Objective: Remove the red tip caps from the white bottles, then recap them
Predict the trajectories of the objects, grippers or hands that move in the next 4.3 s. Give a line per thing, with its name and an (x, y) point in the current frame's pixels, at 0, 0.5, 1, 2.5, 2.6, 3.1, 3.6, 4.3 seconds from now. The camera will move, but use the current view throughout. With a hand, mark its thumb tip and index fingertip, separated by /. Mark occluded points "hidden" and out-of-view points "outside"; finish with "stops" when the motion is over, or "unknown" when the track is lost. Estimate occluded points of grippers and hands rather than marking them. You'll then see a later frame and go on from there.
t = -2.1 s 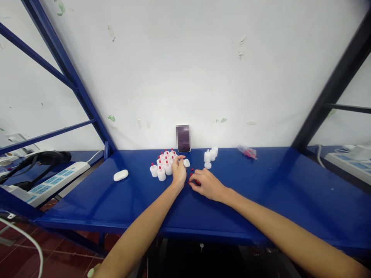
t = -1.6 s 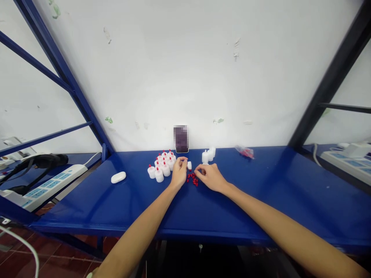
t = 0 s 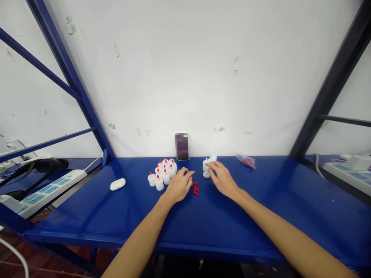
small white bottle: hidden hidden hidden (199, 177) (200, 179) (213, 170) hidden hidden
small white bottle: hidden hidden hidden (178, 175) (178, 175) (178, 175) (178, 175) (189, 171)
left hand: (191, 178)/(195, 174) (191, 179)/(195, 174) (182, 172)/(181, 164) (197, 179)/(197, 180) (198, 181)/(197, 181) (184, 174)/(185, 179) (191, 186)/(182, 191) (188, 173)/(191, 171)
right hand: (209, 169)/(203, 165) (207, 174)/(203, 172) (207, 174)/(204, 172) (195, 181)/(195, 176) (193, 184)/(197, 179) (206, 172)/(209, 172) (209, 171)/(203, 168) (203, 179)/(201, 178)

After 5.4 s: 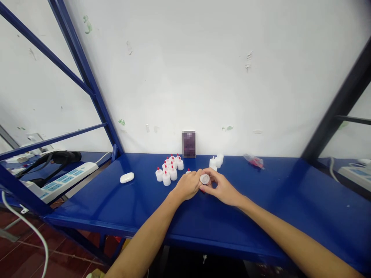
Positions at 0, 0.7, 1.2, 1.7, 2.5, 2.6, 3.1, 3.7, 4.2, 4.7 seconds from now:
small white bottle: (205, 179) (222, 161) hidden hidden hidden hidden hidden hidden hidden hidden
small white bottle: hidden hidden hidden (193, 175) (198, 178) (198, 178) (202, 177) (205, 179) (215, 168) (218, 169)
left hand: (203, 182)/(203, 180) (197, 179)/(197, 182) (190, 171)/(190, 166) (193, 168)/(190, 172) (197, 169)/(193, 179) (197, 169)/(193, 178) (198, 171)/(197, 179) (204, 179)/(203, 182) (190, 171)/(191, 174) (190, 167)/(190, 167)
right hand: (201, 185)/(201, 178) (220, 165)/(220, 164) (213, 167)/(213, 163) (213, 167)/(212, 162) (222, 167)/(222, 162) (223, 167)/(223, 161) (207, 182)/(205, 170) (202, 181)/(199, 180) (211, 171)/(211, 172) (219, 171)/(215, 166)

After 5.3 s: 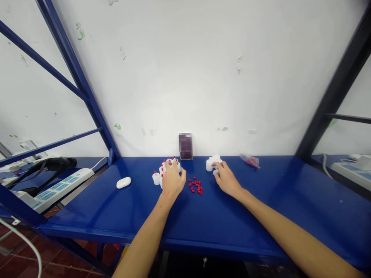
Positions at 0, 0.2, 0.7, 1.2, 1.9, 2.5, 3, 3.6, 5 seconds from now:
small white bottle: hidden hidden hidden (178, 176) (178, 176) (178, 176) (178, 176) hidden (193, 171)
left hand: (181, 169)/(178, 165) (180, 169)/(177, 167) (178, 171)/(183, 165) (199, 175)/(200, 170) (198, 176)/(202, 174) (199, 180)/(201, 182) (201, 182)/(200, 184) (189, 177)/(188, 181) (189, 170)/(192, 170)
right hand: (218, 173)/(211, 167) (216, 173)/(212, 172) (207, 185)/(204, 183) (200, 182)/(202, 172) (201, 181)/(201, 175) (204, 175)/(200, 178) (197, 186)/(201, 182) (218, 165)/(214, 162) (204, 180)/(202, 171)

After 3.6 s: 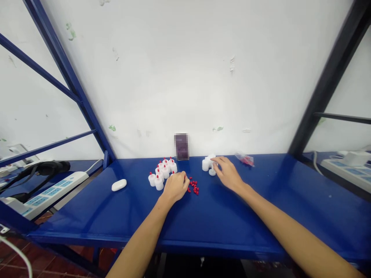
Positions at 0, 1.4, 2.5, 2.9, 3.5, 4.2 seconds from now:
small white bottle: hidden (189, 172) (212, 175) (211, 171) (211, 174) hidden
small white bottle: hidden hidden hidden hidden (179, 174) (195, 175)
left hand: (185, 178)/(184, 182) (185, 171)/(188, 170) (184, 174)/(186, 176) (189, 179)/(190, 176) (178, 177)/(181, 176) (191, 175)/(195, 174)
right hand: (214, 165)/(209, 162) (199, 181)/(197, 172) (202, 174)/(208, 177) (214, 168)/(211, 164) (213, 169)/(208, 168) (209, 171)/(204, 162)

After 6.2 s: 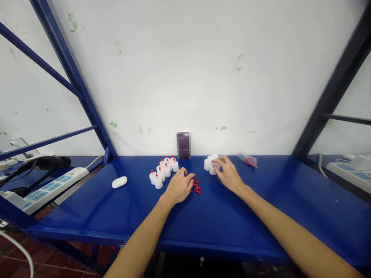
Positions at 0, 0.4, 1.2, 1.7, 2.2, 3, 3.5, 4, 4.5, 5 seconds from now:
small white bottle: hidden hidden (181, 166) (183, 166) (187, 165) (186, 165) (199, 175) (202, 175) (200, 181) (205, 172)
left hand: (192, 179)/(195, 175) (188, 173)/(188, 165) (183, 169)/(183, 159) (183, 167)/(183, 160) (183, 165)/(187, 160) (182, 166)/(187, 160) (194, 174)/(198, 172) (198, 177)/(198, 177) (199, 182)/(199, 183) (185, 171)/(186, 175)
right hand: (214, 165)/(210, 163) (214, 166)/(210, 163) (210, 171)/(205, 171) (209, 172)/(204, 171) (207, 174)/(202, 172) (205, 176)/(200, 176) (197, 180)/(195, 171) (200, 175)/(196, 171) (194, 188)/(197, 181) (205, 175)/(201, 172)

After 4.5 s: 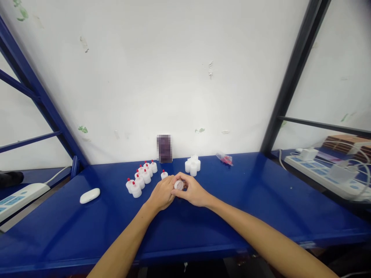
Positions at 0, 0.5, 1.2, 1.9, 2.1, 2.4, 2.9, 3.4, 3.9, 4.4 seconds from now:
small white bottle: (179, 185) (185, 175) (184, 178) (184, 178) (184, 178) (184, 178) (184, 178) (184, 178) hidden hidden
small white bottle: (164, 175) (165, 176) (164, 177) (164, 176) (164, 176) (165, 176) (166, 175) (166, 173) (173, 179) (179, 173)
left hand: (179, 187)/(179, 188) (164, 177)/(166, 180) (163, 176)/(166, 168) (164, 173)/(167, 171) (164, 173)/(167, 171) (164, 173)/(167, 171) (165, 173)/(168, 172) (166, 173)/(168, 171) (170, 168)/(174, 175) (183, 176)/(185, 176)
right hand: (172, 193)/(176, 186) (185, 179)/(181, 176) (211, 181)/(204, 172) (210, 182)/(207, 177) (210, 174)/(207, 169) (204, 161)/(203, 154) (204, 162)/(202, 157) (206, 156)/(204, 151) (176, 181)/(174, 176) (186, 170)/(182, 171)

